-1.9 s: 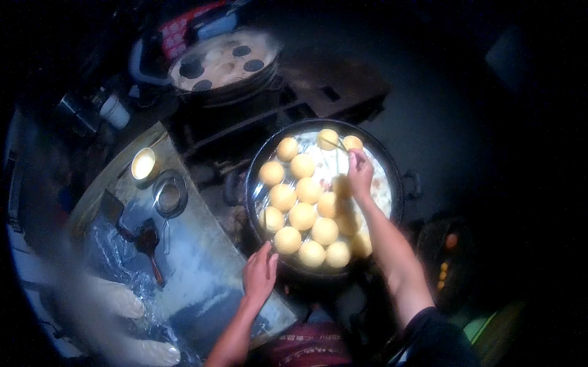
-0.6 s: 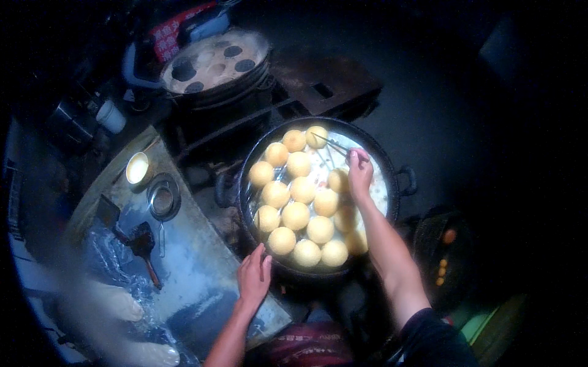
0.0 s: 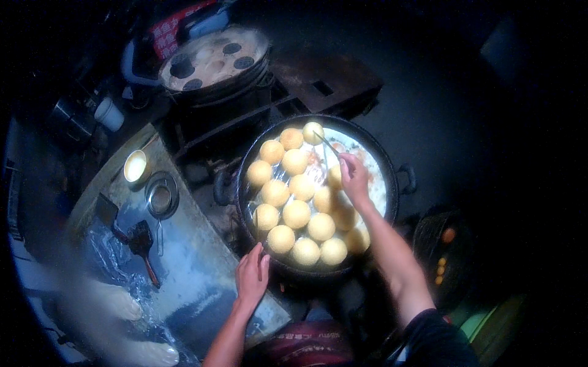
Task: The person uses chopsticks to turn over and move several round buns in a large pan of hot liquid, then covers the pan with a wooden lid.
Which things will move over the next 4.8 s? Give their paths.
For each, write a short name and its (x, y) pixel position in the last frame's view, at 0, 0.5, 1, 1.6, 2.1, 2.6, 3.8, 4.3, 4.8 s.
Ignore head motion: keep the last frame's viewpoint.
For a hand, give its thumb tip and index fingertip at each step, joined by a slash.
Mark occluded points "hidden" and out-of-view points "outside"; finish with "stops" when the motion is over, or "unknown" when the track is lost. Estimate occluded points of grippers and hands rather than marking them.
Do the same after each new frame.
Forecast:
pair of chopsticks: (331, 147) (326, 149) (328, 140) (326, 143) (329, 146) (334, 148) (348, 287) (371, 273) (372, 266)
single chopstick: (257, 229) (256, 232) (256, 232) (257, 229) (256, 230) (266, 236) (305, 271) (306, 271) (317, 279)
left hand: (266, 257)/(260, 245) (266, 261)/(259, 248) (265, 260)/(258, 248) (267, 259)/(260, 246) (268, 260)/(261, 246) (272, 269)/(268, 255) (297, 303)/(298, 289) (304, 302)/(302, 289) (314, 307)/(311, 293)
right hand: (341, 161)/(340, 155) (338, 160)/(337, 155) (343, 148)/(341, 144) (339, 157)/(338, 153) (344, 157)/(341, 153) (355, 157)/(352, 153) (364, 310)/(363, 303) (376, 300)/(378, 294) (380, 285)/(380, 278)

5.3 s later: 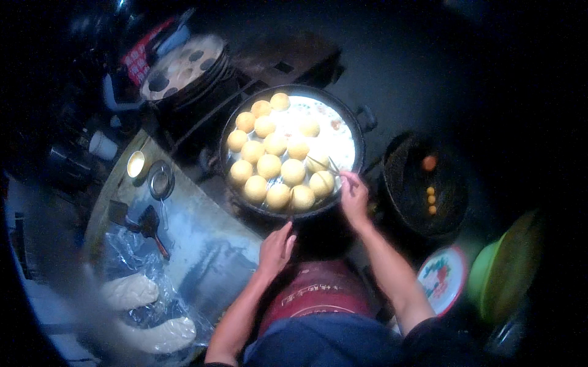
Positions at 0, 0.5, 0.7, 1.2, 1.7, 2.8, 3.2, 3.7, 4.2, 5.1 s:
pair of chopsticks: (328, 167) (318, 181) (317, 168) (311, 163) (308, 155) (307, 137) (310, 139) (310, 131) (326, 127) (325, 124)
single chopstick: (291, 206) (279, 189) (280, 181) (301, 194) (293, 197) (258, 157) (277, 153) (281, 152) (289, 141) (296, 138)
round golden bun: (310, 128) (310, 128) (310, 128) (310, 128) (310, 128) (298, 138) (297, 135) (296, 136) (305, 128) (307, 128)
left hand: (293, 238)/(289, 223) (285, 214)/(281, 201) (287, 208)/(282, 195) (307, 217)/(303, 206) (298, 219)/(293, 208) (265, 178)/(261, 168) (284, 176)/(279, 166) (288, 175)/(283, 166) (298, 159)/(292, 151) (300, 151)/(296, 147)
right hand: (343, 179)/(342, 174) (331, 194)/(329, 188) (335, 181)/(332, 176) (323, 174)/(321, 168) (328, 166)/(326, 161) (326, 142)/(324, 140) (330, 144)/(328, 141) (332, 135)/(330, 133) (344, 132)/(341, 130) (345, 130)/(342, 128)

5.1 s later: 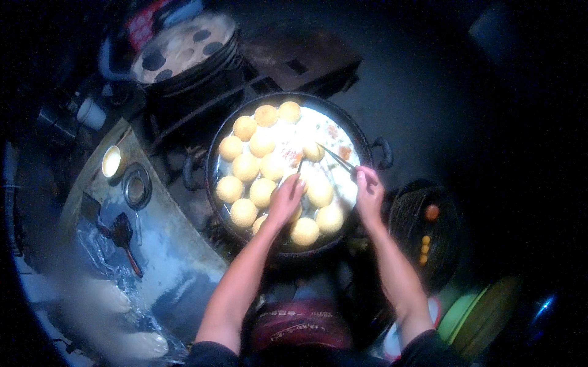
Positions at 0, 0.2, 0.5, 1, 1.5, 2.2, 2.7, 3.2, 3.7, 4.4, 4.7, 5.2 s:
pair of chopsticks: (339, 159) (341, 156) (334, 149) (331, 156) (331, 160) (330, 161) (327, 160) (323, 161) (322, 164) (315, 168) (309, 191) (305, 210)
single chopstick: (300, 166) (290, 169) (263, 184) (256, 204) (268, 224) (263, 225) (227, 203) (232, 215) (236, 220) (223, 211) (243, 215) (265, 216)
round golden bun: (230, 189) (230, 189) (230, 189) (230, 189) (230, 189) (230, 189) (230, 191) (234, 199) (239, 201) (227, 193) stops
round golden bun: (243, 212) (243, 212) (243, 212) (243, 212) (243, 212) (243, 212) (243, 212) (243, 212) (243, 212) (243, 212) (247, 224) (243, 219)
round golden bun: (265, 229) (265, 229) (265, 229) (265, 229) (266, 231) (264, 234) (267, 242) stops
left hand: (303, 183)/(298, 175) (290, 195)/(287, 183) (265, 211)/(260, 197) (257, 236)/(253, 220) (270, 248)/(267, 235) (265, 253)/(261, 239) (237, 232)/(232, 219) (242, 243)/(236, 230) (242, 250)/(237, 235) (231, 243)/(225, 228) (249, 242)/(244, 227) (267, 249)/(264, 233)
right hand: (361, 172)/(357, 168) (362, 170)/(358, 167) (355, 164)/(353, 159) (351, 169)/(348, 164) (350, 172)/(348, 166) (348, 173)/(346, 168) (348, 172)/(346, 167) (344, 173)/(342, 167) (343, 176)/(341, 171) (332, 181)/(330, 175) (332, 205)/(331, 200) (316, 227)/(316, 219)

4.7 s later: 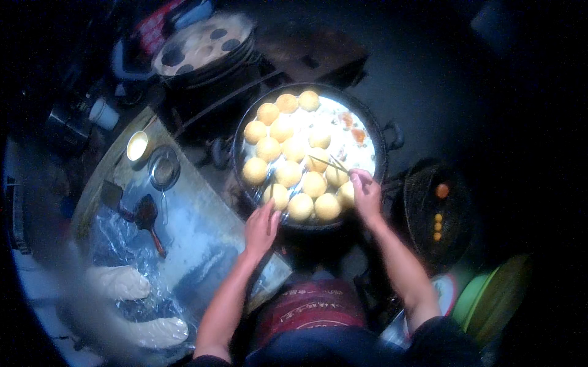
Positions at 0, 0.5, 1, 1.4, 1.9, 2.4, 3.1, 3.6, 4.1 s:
pair of chopsticks: (332, 164) (329, 181) (334, 186) (349, 183) (327, 198) (321, 205) (345, 228) (365, 209) (359, 220)
single chopstick: (272, 188) (292, 189) (302, 204) (289, 211) (297, 218) (302, 225) (309, 224) (292, 216) (301, 225)
round golden bun: (276, 196) (267, 187) stops
round golden bun: (327, 206) (327, 206) (327, 206) (327, 206) (327, 206) (327, 206) (318, 201) (304, 205) (304, 205)
left hand: (278, 214)/(273, 200) (294, 220)/(291, 205) (304, 229)/(301, 215) (290, 241)/(288, 225) (294, 256)/(292, 239) (302, 255)/(299, 240) (307, 256)/(304, 242) (298, 248)/(292, 235) (305, 253)/(299, 240)
right hand: (353, 176)/(352, 172) (339, 197)/(339, 189) (348, 201)/(347, 193) (363, 206)/(363, 199) (347, 217)/(346, 210) (335, 227)/(335, 220) (352, 252)/(353, 245) (376, 229)/(376, 223) (374, 235)/(373, 230)

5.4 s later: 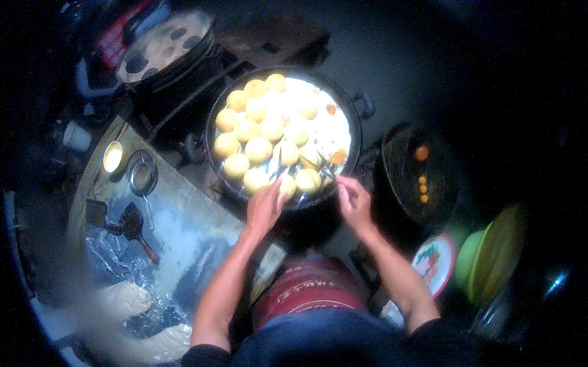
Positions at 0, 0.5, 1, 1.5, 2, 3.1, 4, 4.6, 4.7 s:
pair of chopsticks: (323, 170) (323, 145) (307, 146) (286, 130) (317, 109) (300, 142) (283, 137) (308, 135) (308, 135)
single chopstick: (279, 164) (293, 175) (285, 179) (261, 162) (276, 184) hidden hidden (248, 136) (247, 134)
round golden bun: (310, 156) (316, 146) (316, 146) (316, 146) (316, 146) hidden hidden hidden hidden
round golden bun: (306, 109) (306, 109) (306, 109) (306, 109) (309, 105) hidden hidden (300, 133) (299, 133)
left hand: (284, 196)/(280, 180) (294, 210)/(290, 195) (290, 213)/(284, 198) (270, 191)/(264, 178) (281, 205)/(277, 193) (234, 167)/(230, 157) (220, 179)/(218, 169) (253, 161)/(246, 150) (254, 159)/(246, 148)
right hand: (340, 187)/(339, 179) (344, 161)/(341, 155) (326, 165)/(325, 159) (307, 140)/(304, 135) (333, 119)/(331, 115) (304, 154)/(302, 145) (286, 142)/(286, 141) (324, 147)/(323, 142) (323, 151)/(321, 144)

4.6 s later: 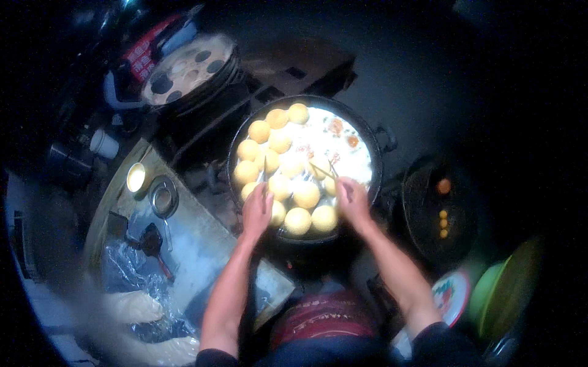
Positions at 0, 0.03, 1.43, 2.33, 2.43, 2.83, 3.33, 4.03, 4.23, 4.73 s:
pair of chopsticks: (324, 172) (324, 173) (302, 115) (295, 113) (293, 113) (285, 116) (281, 117) (274, 128) (264, 145) (287, 162)
single chopstick: (265, 171) (264, 169) (247, 164) (246, 152) (245, 149) (250, 143) (258, 143) (236, 178) (232, 175) (243, 170)
round golden bun: (298, 114) (298, 114) (292, 112) (281, 113) (278, 113) (271, 115) (265, 120) (262, 123) stops
round golden bun: (277, 118) (277, 118) (277, 118) (277, 118) (277, 118) (252, 125) (248, 132) (245, 137) stops
round golden bun: (259, 131) (259, 131) (259, 131) (247, 138) (246, 138) (240, 142) (234, 154) stops
left hand: (269, 196)/(262, 184) (270, 194)/(263, 182) (257, 189)/(251, 178) (255, 177)/(248, 166) (254, 172)/(247, 162) (258, 167)/(252, 156) (268, 163)/(261, 153) (246, 198)/(240, 189) (245, 196)/(238, 187) (252, 195)/(246, 184)
right hand: (340, 184)/(339, 179) (338, 189)/(337, 182) (320, 119)/(319, 117) (314, 114)/(312, 113) (312, 116)/(310, 114) (303, 119)/(301, 117) (300, 120)/(297, 119) (291, 134)/(288, 131) (284, 149)/(282, 147) (307, 175)/(305, 170)

